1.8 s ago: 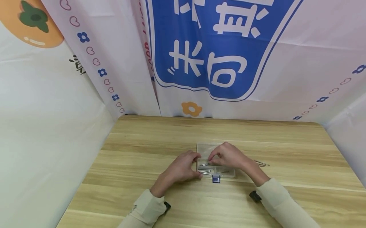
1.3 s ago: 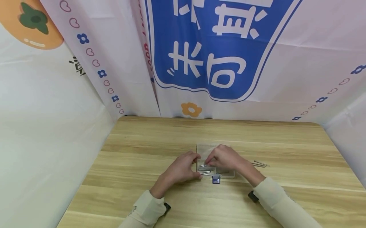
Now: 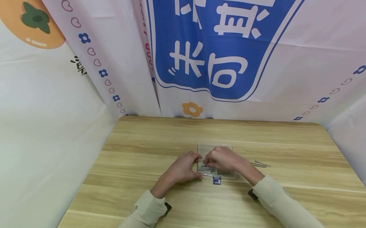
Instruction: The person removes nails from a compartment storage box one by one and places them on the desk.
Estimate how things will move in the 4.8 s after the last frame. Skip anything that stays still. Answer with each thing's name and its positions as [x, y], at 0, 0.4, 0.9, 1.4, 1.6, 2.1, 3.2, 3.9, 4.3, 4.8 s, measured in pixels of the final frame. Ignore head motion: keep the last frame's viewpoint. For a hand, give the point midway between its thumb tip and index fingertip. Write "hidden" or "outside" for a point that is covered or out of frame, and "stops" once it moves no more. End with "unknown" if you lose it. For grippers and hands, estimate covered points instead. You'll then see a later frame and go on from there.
silver metal nail: [206, 167] [208, 164] [218, 155] [233, 155] [239, 157] [252, 162] hidden hidden hidden hidden
right hand: [201, 166] [203, 163] [215, 156] [229, 157] [235, 158] [247, 164] [246, 164] [230, 163] [224, 166] [219, 172]

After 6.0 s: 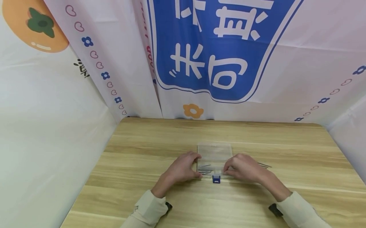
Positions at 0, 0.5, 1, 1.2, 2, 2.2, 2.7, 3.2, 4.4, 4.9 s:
silver metal nail: [224, 171] [236, 164] [249, 162] [255, 161] [262, 159] [262, 160] [261, 159] hidden [263, 161] [263, 161]
right hand: [219, 173] [232, 165] [245, 163] [250, 163] [258, 161] [258, 162] [257, 161] [247, 159] [218, 172] [216, 174]

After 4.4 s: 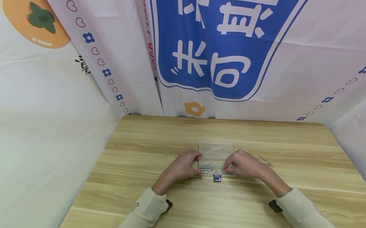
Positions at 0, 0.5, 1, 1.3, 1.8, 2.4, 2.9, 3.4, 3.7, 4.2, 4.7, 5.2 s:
silver metal nail: hidden hidden [221, 171] [222, 172] [225, 167] [243, 161] [254, 165] [256, 167] [256, 168] hidden hidden hidden
right hand: [219, 171] [217, 173] [217, 172] [217, 173] [221, 167] [238, 162] [249, 166] [251, 168] [251, 168] [243, 164] [234, 162] [218, 165]

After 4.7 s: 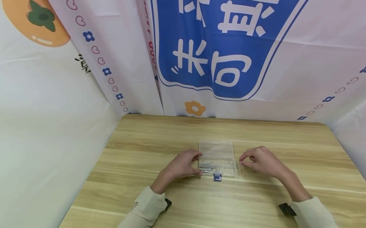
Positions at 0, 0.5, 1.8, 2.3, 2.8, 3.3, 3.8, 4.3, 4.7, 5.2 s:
silver metal nail: hidden hidden [204, 170] [204, 170] [205, 168] [215, 167] [229, 166] [244, 167] [257, 170] [252, 169]
right hand: [235, 162] [218, 164] [198, 172] [198, 172] [198, 171] [208, 165] [223, 163] [239, 165] [250, 167] [246, 171]

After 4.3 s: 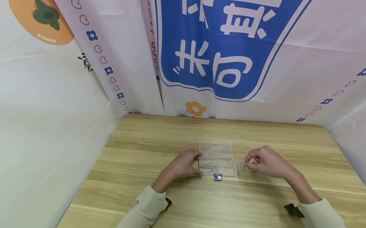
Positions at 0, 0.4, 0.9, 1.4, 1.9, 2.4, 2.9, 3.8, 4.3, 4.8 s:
silver metal nail: [244, 167] [256, 170] [252, 169] [253, 173] hidden hidden hidden [259, 173] stops
right hand: [239, 165] [250, 167] [245, 171] [246, 171] [236, 166] [220, 164] [207, 167] [202, 170] stops

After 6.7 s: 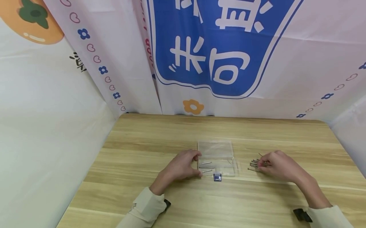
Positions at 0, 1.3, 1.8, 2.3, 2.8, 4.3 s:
right hand: [252, 170] [242, 161] [233, 158] [218, 162] [206, 168] [200, 171]

